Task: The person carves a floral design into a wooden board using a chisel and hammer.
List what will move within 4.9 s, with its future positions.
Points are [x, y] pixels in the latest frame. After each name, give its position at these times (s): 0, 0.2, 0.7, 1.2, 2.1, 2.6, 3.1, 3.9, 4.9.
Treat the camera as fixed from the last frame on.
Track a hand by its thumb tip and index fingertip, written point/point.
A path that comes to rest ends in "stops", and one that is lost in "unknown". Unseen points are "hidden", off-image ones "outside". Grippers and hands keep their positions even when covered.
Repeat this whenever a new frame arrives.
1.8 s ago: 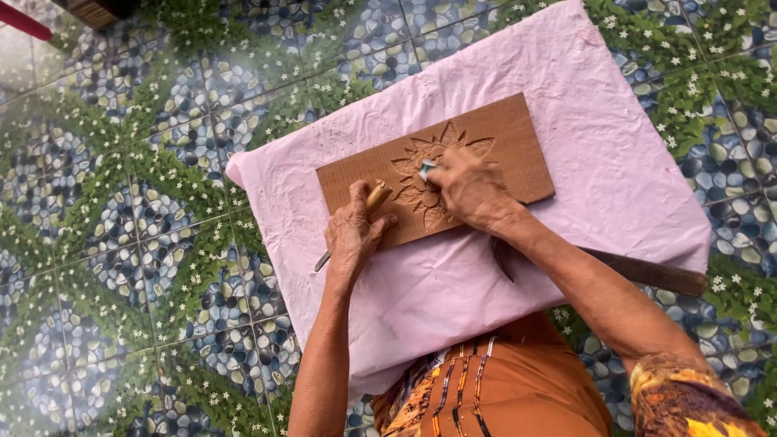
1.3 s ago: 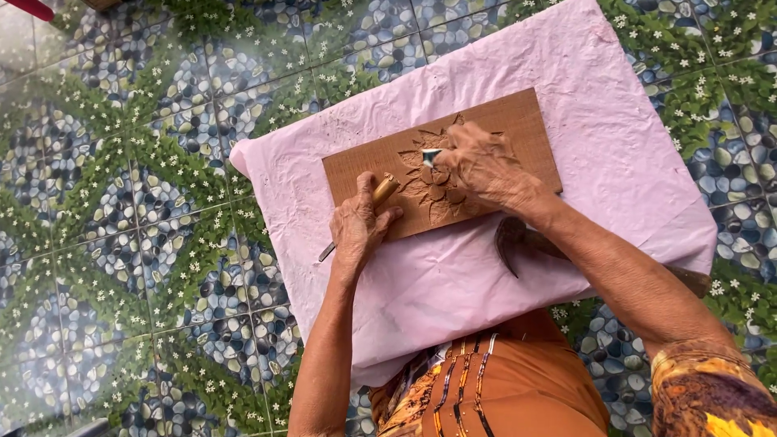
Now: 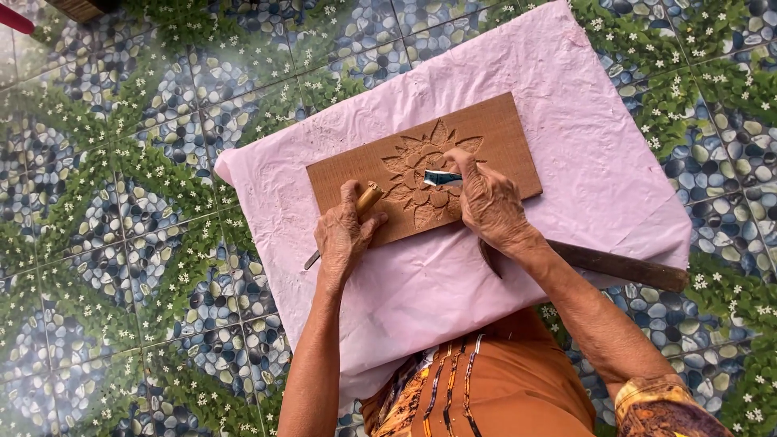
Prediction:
folded white sandpaper: [441, 178] [427, 170] [423, 176] [427, 170] [427, 187] [435, 157] [442, 140] [418, 159] [442, 156]
right hand: [465, 185]/[449, 166] [453, 168]/[430, 147] [442, 173]/[427, 166] [442, 161]/[432, 163] [436, 177]/[429, 183] [452, 150]/[438, 152] [458, 137]/[453, 138] [424, 150]/[427, 156] [451, 150]/[454, 158]

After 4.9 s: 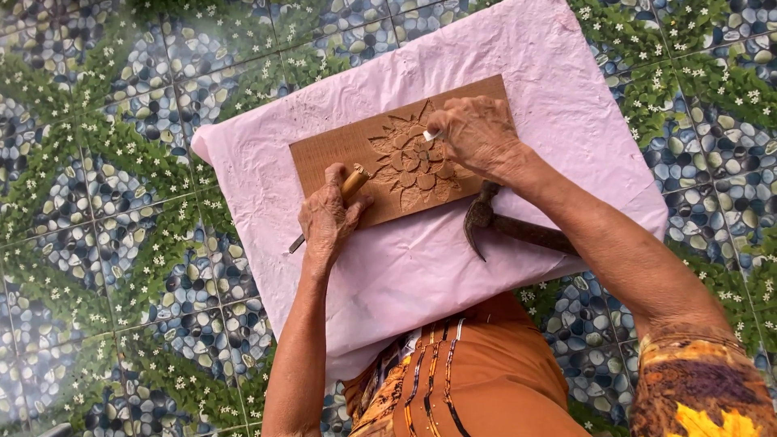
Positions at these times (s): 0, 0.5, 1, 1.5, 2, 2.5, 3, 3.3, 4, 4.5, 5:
folded white sandpaper: [430, 135] [448, 165] [452, 150] [436, 173] [436, 164] [445, 140] [428, 180] [429, 170] [433, 178] [435, 170] [418, 176]
right hand: [439, 128]/[442, 137] [462, 154]/[448, 159] [473, 154]/[451, 152] [451, 170]/[436, 178] [451, 159]/[441, 170] [465, 136]/[447, 140] [441, 177]/[419, 178] [453, 172]/[418, 170] [450, 181]/[430, 182] [445, 180]/[432, 178] [433, 175]/[417, 177]

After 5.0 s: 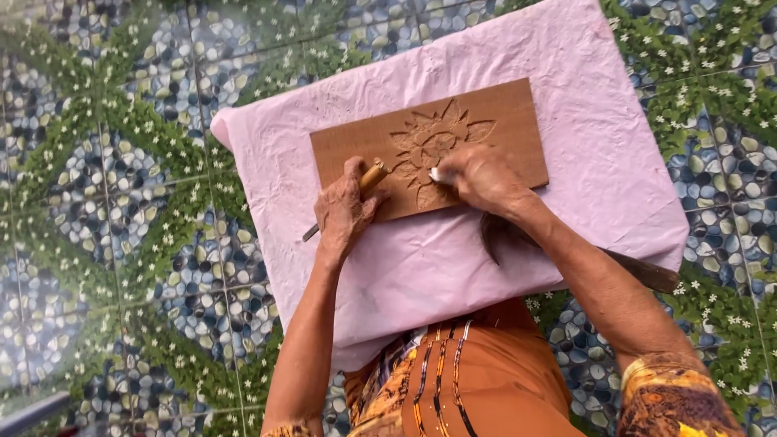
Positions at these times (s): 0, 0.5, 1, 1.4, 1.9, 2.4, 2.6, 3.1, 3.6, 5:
claw hammer: [613, 262] [613, 262] [613, 262] [613, 262] [613, 262] [613, 262] [613, 262] [613, 262] [604, 259] [593, 243]
folded white sandpaper: [437, 175] [442, 168] [410, 226] [390, 293] [379, 290] [389, 265] [384, 238] [383, 269] stops
right hand: [453, 175]/[436, 176] [453, 165]/[437, 168] [424, 230]/[395, 223] [411, 286]/[400, 291] [392, 288]/[380, 285] [396, 261]/[389, 260] [399, 248]/[393, 238] [465, 238]/[465, 209] [526, 245]/[543, 223] [524, 241]/[545, 222]

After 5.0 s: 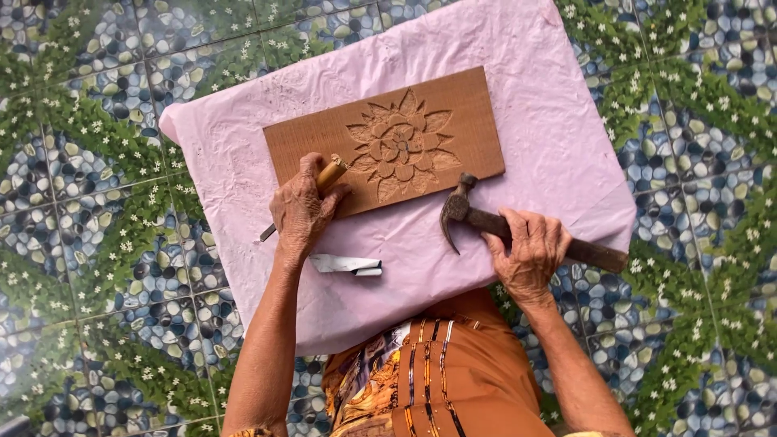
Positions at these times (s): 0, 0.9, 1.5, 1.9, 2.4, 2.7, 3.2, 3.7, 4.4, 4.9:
claw hammer: [531, 233] [528, 236] [521, 227] [518, 244] [512, 243] [508, 243] [507, 243] [504, 251] [510, 253] [527, 247]
right hand: [483, 231]/[502, 211] [487, 238]/[498, 212] [517, 220]/[509, 221] [508, 208]/[497, 203] [505, 207]/[493, 203] [503, 209]/[492, 204] [500, 222]/[490, 199] [499, 228]/[492, 206] [503, 227]/[494, 209] [517, 220]/[503, 207]

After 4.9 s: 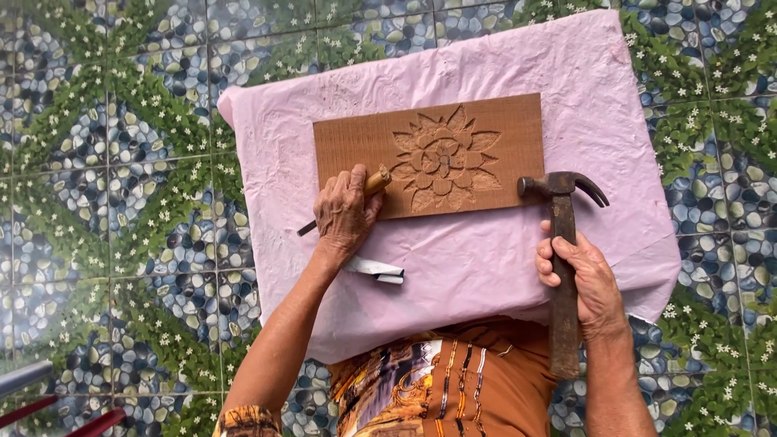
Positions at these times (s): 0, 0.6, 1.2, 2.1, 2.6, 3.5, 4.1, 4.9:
wooden-handled chisel: [345, 204] [420, 186] [543, 205] [548, 208] [545, 207] [540, 209] [538, 206] [544, 203]
claw hammer: [563, 269] [545, 268] [587, 272] [645, 303] [620, 306] [618, 317] [609, 319] [623, 319]
left hand: [378, 196]/[364, 172] [457, 204]/[451, 179] [577, 226]/[567, 211] [586, 237]/[572, 217] [582, 233]/[571, 214] [572, 239]/[558, 219] [573, 237]/[557, 215] [582, 233]/[567, 211]
right hand: [555, 241]/[542, 226] [535, 239]/[527, 224] [583, 244]/[590, 241] [641, 284]/[657, 266] [616, 290]/[630, 274] [605, 298]/[624, 284] [598, 298]/[614, 286] [610, 299]/[626, 287]

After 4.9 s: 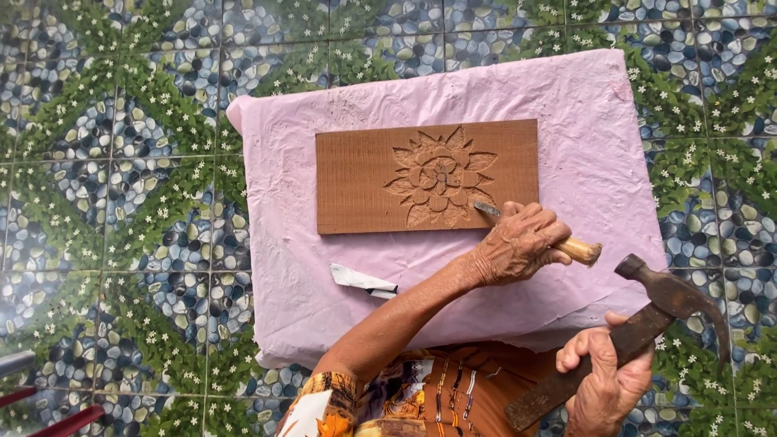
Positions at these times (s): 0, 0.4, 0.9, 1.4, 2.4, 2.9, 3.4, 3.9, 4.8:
claw hammer: [607, 352] [604, 344] [603, 339] [603, 344] [588, 351] [594, 351] [619, 358] [617, 364] [609, 357]
left hand: [572, 263]/[559, 241] [571, 260]/[561, 239] [570, 263]/[561, 240] [567, 265]/[556, 242] [561, 263]/[550, 240] [561, 261]/[549, 238] [571, 280]/[558, 255] [580, 278]/[565, 251] [571, 269]/[563, 247]
right hand: [595, 332]/[612, 320] [592, 325]/[608, 314] [590, 318]/[607, 307] [590, 325]/[607, 318] [587, 326]/[586, 318] [594, 345]/[591, 321] [612, 335]/[618, 331] [614, 338]/[619, 332] [596, 337]/[609, 333]

